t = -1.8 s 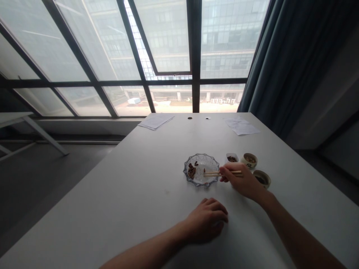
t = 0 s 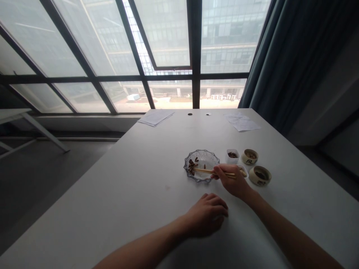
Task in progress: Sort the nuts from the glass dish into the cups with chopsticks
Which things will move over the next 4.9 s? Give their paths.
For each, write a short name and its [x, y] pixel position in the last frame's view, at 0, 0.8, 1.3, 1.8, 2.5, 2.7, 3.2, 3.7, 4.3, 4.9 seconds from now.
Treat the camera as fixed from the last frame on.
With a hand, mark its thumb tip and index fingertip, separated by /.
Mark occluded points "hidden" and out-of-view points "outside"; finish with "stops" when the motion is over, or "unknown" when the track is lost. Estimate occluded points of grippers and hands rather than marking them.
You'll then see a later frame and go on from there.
wooden chopsticks: [214, 173] [216, 171] [214, 173] [215, 173] [223, 166] [222, 167] [215, 169] stops
right hand: [213, 166]/[213, 178] [217, 165]/[214, 175] [214, 167]/[212, 178] [215, 166]/[213, 176] [224, 158]/[219, 165] [224, 158]/[219, 166] [214, 164]/[213, 173] [213, 167]/[212, 175] [218, 163]/[215, 170] [215, 165]/[214, 174]

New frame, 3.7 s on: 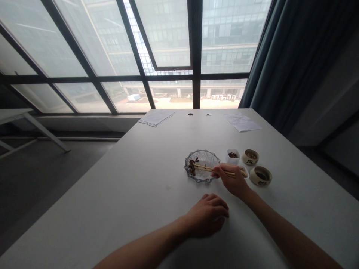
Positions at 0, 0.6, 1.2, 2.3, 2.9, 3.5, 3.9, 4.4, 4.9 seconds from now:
wooden chopsticks: [215, 170] [218, 169] [217, 170] [218, 170] [219, 171] [263, 151] [236, 161] [224, 165] [226, 165]
right hand: [214, 167]/[213, 175] [219, 163]/[215, 170] [215, 165]/[215, 174] [218, 164]/[216, 173] [219, 163]/[218, 174] [260, 139]/[258, 148] [236, 151]/[233, 159] [222, 159]/[221, 168] [225, 158]/[223, 166]

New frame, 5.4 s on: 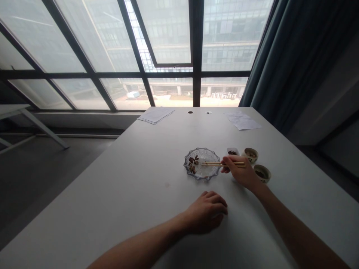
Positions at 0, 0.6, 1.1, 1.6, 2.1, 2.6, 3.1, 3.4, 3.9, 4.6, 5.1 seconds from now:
wooden chopsticks: [223, 164] [216, 168] [226, 162] [226, 164] [272, 149] [234, 158] [218, 165] [229, 159] [267, 148] [216, 172] [250, 153]
small brown nut: [206, 164] [206, 164] [206, 164] [206, 164] [235, 145] hidden hidden hidden hidden hidden hidden
small brown nut: hidden hidden hidden hidden hidden hidden [196, 162] [201, 154] hidden hidden hidden
small brown nut: hidden hidden hidden hidden hidden hidden hidden hidden hidden [193, 170] [219, 147]
right hand: [223, 157]/[221, 165] [213, 168]/[212, 175] [226, 155]/[221, 160] [225, 154]/[222, 164] [270, 134]/[264, 146] [234, 150]/[229, 158] [218, 159]/[215, 165] [231, 148]/[226, 157] [265, 137]/[260, 145] [216, 161]/[213, 171] [249, 141]/[243, 151]

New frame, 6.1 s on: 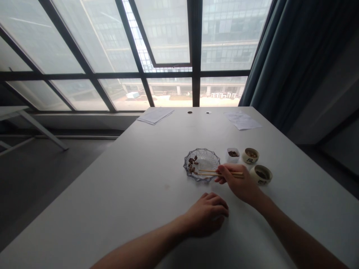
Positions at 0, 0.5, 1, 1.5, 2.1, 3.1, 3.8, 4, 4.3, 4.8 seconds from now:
wooden chopsticks: [220, 173] [217, 175] [216, 176] [206, 184] [214, 174] [262, 153] [224, 168] [216, 172] [215, 172] [219, 169]
small brown nut: hidden hidden hidden hidden [196, 163] [229, 144] hidden hidden hidden hidden
left hand: [223, 221]/[228, 219] [223, 221]/[229, 219] [223, 221]/[228, 219] [221, 221]/[229, 211] [223, 222]/[229, 219] stops
right hand: [217, 166]/[215, 176] [213, 169]/[214, 181] [214, 169]/[211, 180] [201, 189]/[197, 185] [212, 171]/[210, 183] [262, 140]/[254, 148] [222, 161]/[219, 169] [214, 167]/[213, 177] [212, 170]/[212, 179] [219, 165]/[214, 172]

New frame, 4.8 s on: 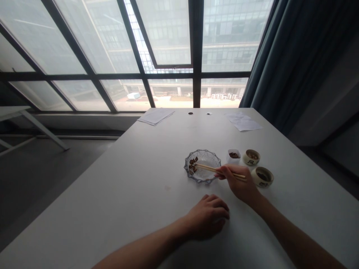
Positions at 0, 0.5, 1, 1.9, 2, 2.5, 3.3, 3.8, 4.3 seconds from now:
wooden chopsticks: [220, 171] [268, 153] [220, 170] [261, 154] [262, 155] [222, 173] [232, 164] [261, 153] [218, 175]
small brown nut: [195, 164] [236, 149] hidden hidden hidden hidden hidden hidden hidden
right hand: [220, 167]/[215, 174] [266, 140]/[262, 148] [219, 167]/[218, 177] [258, 144]/[253, 150] [259, 145]/[254, 152] [222, 166]/[217, 173] [235, 153]/[228, 162] [259, 143]/[254, 150] [216, 171]/[214, 180]

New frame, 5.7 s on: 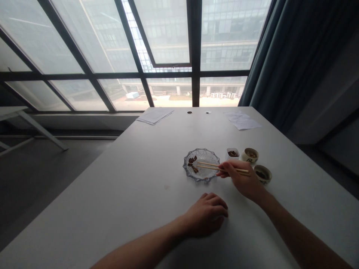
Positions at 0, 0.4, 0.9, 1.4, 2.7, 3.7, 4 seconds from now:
wooden chopsticks: [223, 168] [216, 172] [245, 158] [244, 159] [219, 172] [217, 176] [216, 177]
small brown nut: hidden [194, 168] [214, 150] hidden hidden hidden hidden
right hand: [222, 162]/[218, 170] [215, 165]/[213, 174] [243, 147]/[238, 154] [240, 150]/[236, 157] [219, 165]/[215, 172] [216, 169]/[213, 180] [215, 170]/[213, 182]

